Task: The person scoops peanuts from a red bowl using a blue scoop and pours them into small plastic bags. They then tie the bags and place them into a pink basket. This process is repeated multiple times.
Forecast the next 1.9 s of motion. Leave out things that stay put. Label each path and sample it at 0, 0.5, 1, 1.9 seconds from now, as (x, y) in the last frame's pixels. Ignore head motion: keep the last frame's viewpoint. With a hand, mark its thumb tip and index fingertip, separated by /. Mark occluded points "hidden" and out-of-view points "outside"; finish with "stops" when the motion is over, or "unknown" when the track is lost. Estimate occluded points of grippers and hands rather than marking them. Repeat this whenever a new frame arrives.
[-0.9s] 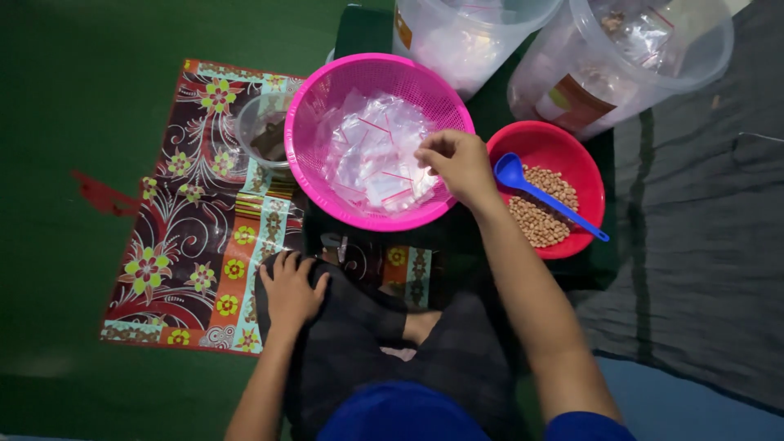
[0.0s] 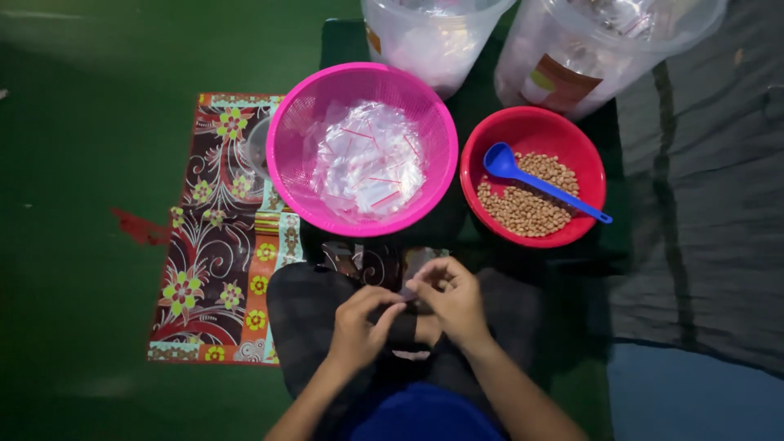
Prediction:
small clear plastic bag: (415, 274) (381, 295) (391, 309) (395, 305)
left hand: (400, 306)/(397, 299) (392, 319)/(388, 314) (401, 322)/(398, 321) (393, 321)/(389, 311)
right hand: (413, 282)/(422, 276) (395, 313)/(401, 307) (403, 311)/(403, 309) (401, 308)/(407, 304)

